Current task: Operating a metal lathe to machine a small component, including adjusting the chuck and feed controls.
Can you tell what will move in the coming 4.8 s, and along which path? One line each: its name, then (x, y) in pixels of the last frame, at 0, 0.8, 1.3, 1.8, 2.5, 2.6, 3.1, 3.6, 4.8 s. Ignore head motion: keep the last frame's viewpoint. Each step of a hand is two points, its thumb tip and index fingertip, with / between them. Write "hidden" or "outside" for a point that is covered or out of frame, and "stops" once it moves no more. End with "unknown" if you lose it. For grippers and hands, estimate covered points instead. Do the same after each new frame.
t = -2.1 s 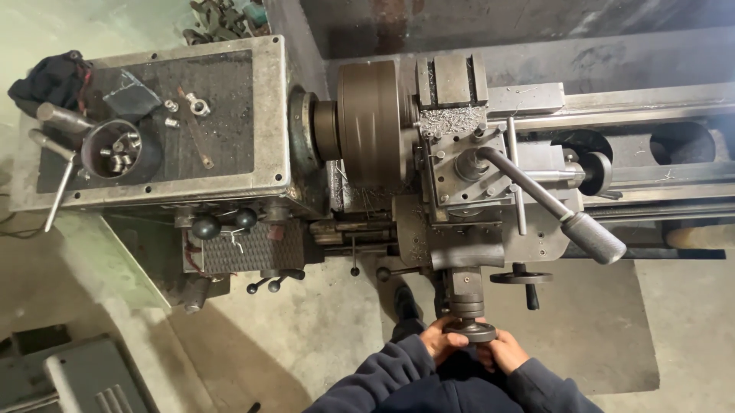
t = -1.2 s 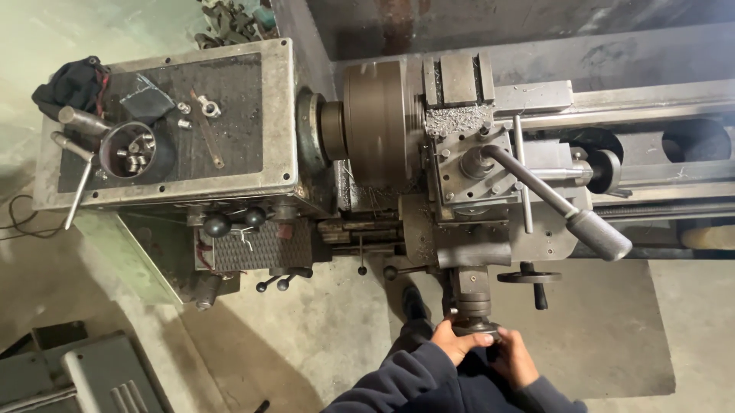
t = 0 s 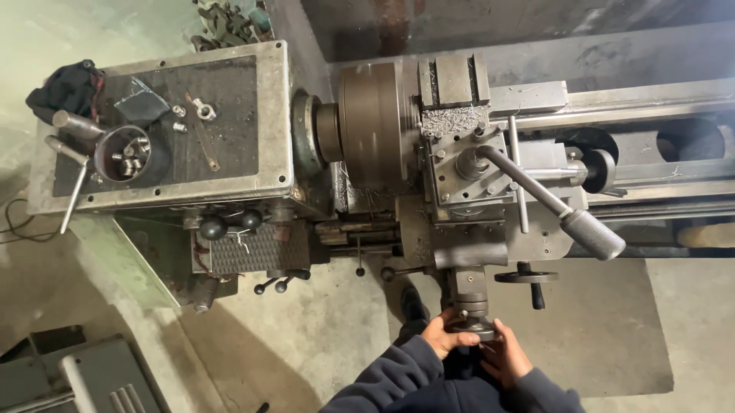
ball-knob spindle lever: (361, 270) (361, 270) (361, 270) (361, 270) (361, 270) (361, 270) (361, 270) (361, 270) (354, 295)
left hand: (474, 338)/(474, 308) (452, 332)/(466, 309) (464, 336)/(474, 311) (481, 335)/(467, 309) (463, 333)/(445, 298) (459, 329)/(440, 297) (416, 309)/(413, 295) (368, 289)/(371, 281) (356, 294)/(344, 282)
right hand: (496, 322)/(476, 331) (488, 322)/(464, 330) (493, 318)/(462, 329) (494, 322)/(462, 330) (483, 298)/(472, 329) (477, 300)/(468, 326) (460, 336)/(448, 345) (484, 336)/(484, 346) (458, 347)/(452, 343)

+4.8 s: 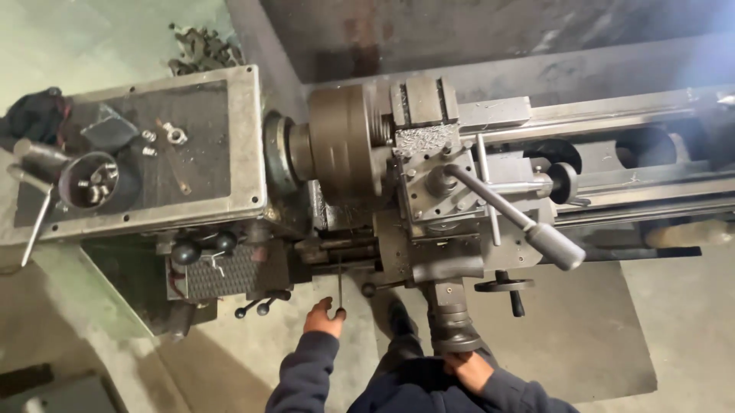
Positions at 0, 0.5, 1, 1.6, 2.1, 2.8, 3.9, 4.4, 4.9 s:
cross-slide handwheel: (457, 342) (446, 336) (467, 356) stops
T-handle chuck key: (495, 189) (495, 189) (506, 198) (367, 282) (343, 207) (334, 67) (314, 73) stops
small metal bushing: hidden hidden hidden (396, 139) (396, 139) (419, 127) (426, 229) (332, 340) (305, 360)
left hand: (345, 310)/(331, 298) (354, 308)/(349, 296) (361, 313)/(356, 297) (378, 284)/(376, 278) (353, 208)/(347, 207) (344, 54)/(319, 64) (425, 250)/(413, 213) (349, 322)/(355, 298) (336, 348)/(303, 326)
right hand: (447, 358)/(442, 355) (444, 360)/(446, 361) (529, 213)/(518, 189) (455, 331)/(441, 299) (480, 361)/(466, 335) (435, 129)/(424, 121) (463, 227)/(444, 196) (372, 329)/(354, 297) (355, 327)/(331, 308)

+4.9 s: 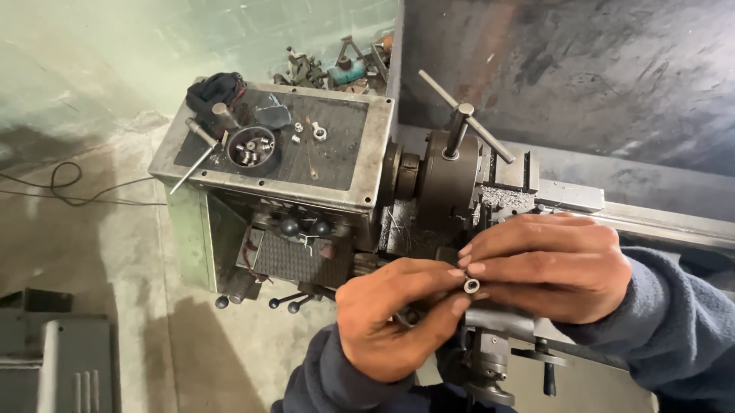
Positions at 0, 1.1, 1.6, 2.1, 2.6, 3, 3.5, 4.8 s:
T-handle chuck key: (464, 117) (464, 117) (464, 117) (464, 117) (438, 106) (454, 94) (440, 114) (439, 110)
small metal bushing: hidden hidden (498, 198) (474, 175) (466, 169) (466, 170) stops
left hand: (462, 299)/(451, 273) (284, 139)/(285, 135) (448, 220)/(469, 197) (446, 123)/(431, 106) (451, 119)/(409, 113) (448, 105)/(450, 74) (429, 129)/(445, 103) (455, 115)/(449, 128)
right hand: (478, 288)/(477, 264) (418, 334)/(400, 318) (462, 225)/(451, 217) (470, 191)/(467, 184) (460, 193)/(454, 191) (462, 195)/(456, 193) (496, 174)/(482, 179) (521, 179)/(499, 185)

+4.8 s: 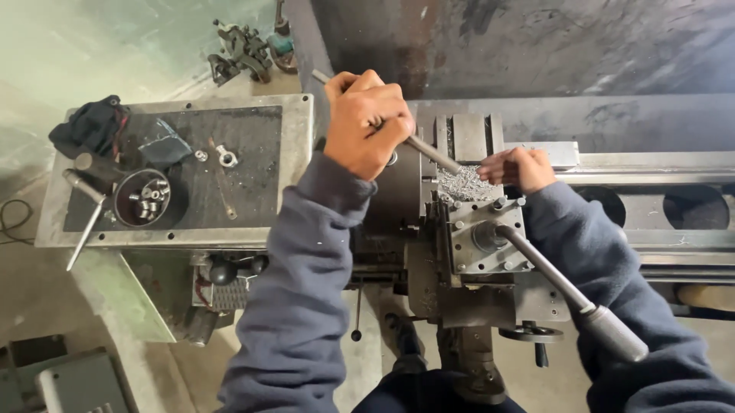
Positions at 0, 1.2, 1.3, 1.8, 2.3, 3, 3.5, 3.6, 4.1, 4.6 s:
T-handle chuck key: (385, 120) (392, 136) (396, 131) (403, 103) (496, 175) (610, 263) (575, 264) (564, 261) stops
ball-knob spindle lever: (356, 333) (356, 333) (356, 333) (359, 340) (356, 320) (363, 317) stops
left hand: (406, 123)/(402, 138) (429, 128)/(409, 139) (423, 125)/(410, 122) (368, 342)/(364, 336) (368, 317)/(353, 313) (451, 378)/(458, 378) (453, 386)/(464, 398) (462, 385)/(471, 401) (459, 388)/(466, 393) (477, 390)/(487, 387)
right hand: (512, 152)/(487, 161) (462, 162)/(450, 157) (456, 150)/(440, 136) (376, 108)/(397, 97) (565, 22)/(560, 9) (586, 274)/(583, 254) (573, 267)/(562, 251) (561, 268)/(547, 251) (557, 276)/(561, 244) (481, 380)/(492, 362)

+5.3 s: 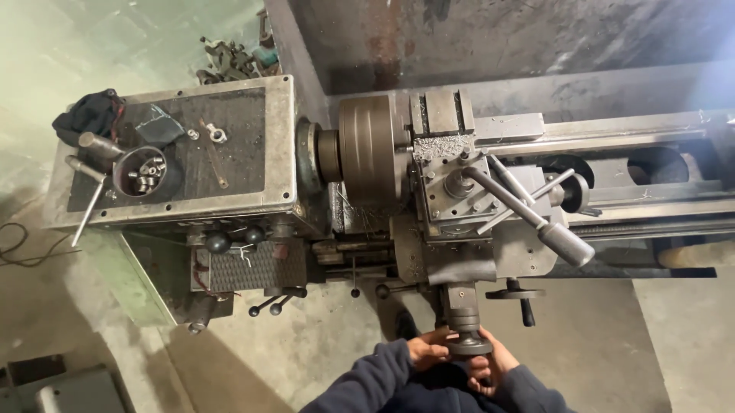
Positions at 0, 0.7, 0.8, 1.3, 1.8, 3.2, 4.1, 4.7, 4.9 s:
left hand: (443, 350)/(456, 331) (479, 349)/(466, 328) (481, 349)/(462, 327) (444, 343)/(459, 327) (457, 355)/(463, 333) (467, 347)/(464, 331) (449, 344)/(461, 323) (476, 347)/(457, 323) (468, 350)/(441, 325)
right hand: (482, 326)/(473, 352) (488, 337)/(473, 349) (484, 334)/(471, 347) (486, 329)/(479, 341) (482, 341)/(464, 344) (476, 337)/(448, 349) (488, 327)/(457, 340) (468, 373)/(479, 344) (470, 370)/(466, 345)

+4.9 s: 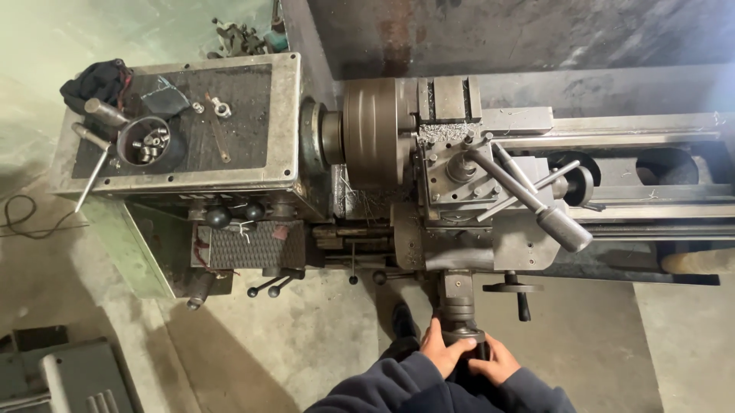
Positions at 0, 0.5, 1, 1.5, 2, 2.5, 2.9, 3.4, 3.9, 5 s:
cross-slide handwheel: (462, 336) (466, 335) (463, 337) (459, 332) (456, 332) (453, 317) (460, 322) stops
T-handle chuck key: (527, 187) (527, 187) (527, 187) (527, 187) (527, 187) (527, 187) (527, 187) (522, 208) (372, 296) (367, 138)
small metal bushing: hidden hidden hidden (414, 130) hidden hidden hidden hidden hidden (411, 152)
left hand: (469, 341)/(443, 316) (457, 340)/(432, 311) (419, 327)/(417, 320) (373, 302)/(374, 301) (357, 274)/(349, 279) (357, 271)/(348, 266) (356, 280)/(352, 272) (391, 291)/(389, 283) (381, 293)/(382, 276) (377, 123)/(363, 119)
right hand: (470, 361)/(467, 337) (459, 363)/(442, 346) (440, 344)/(445, 360) (462, 338)/(466, 354) (430, 339)/(439, 357) (422, 331)/(424, 349) (462, 349)/(470, 356) (524, 224)/(519, 207) (439, 374)/(414, 333) (422, 137)/(417, 135)

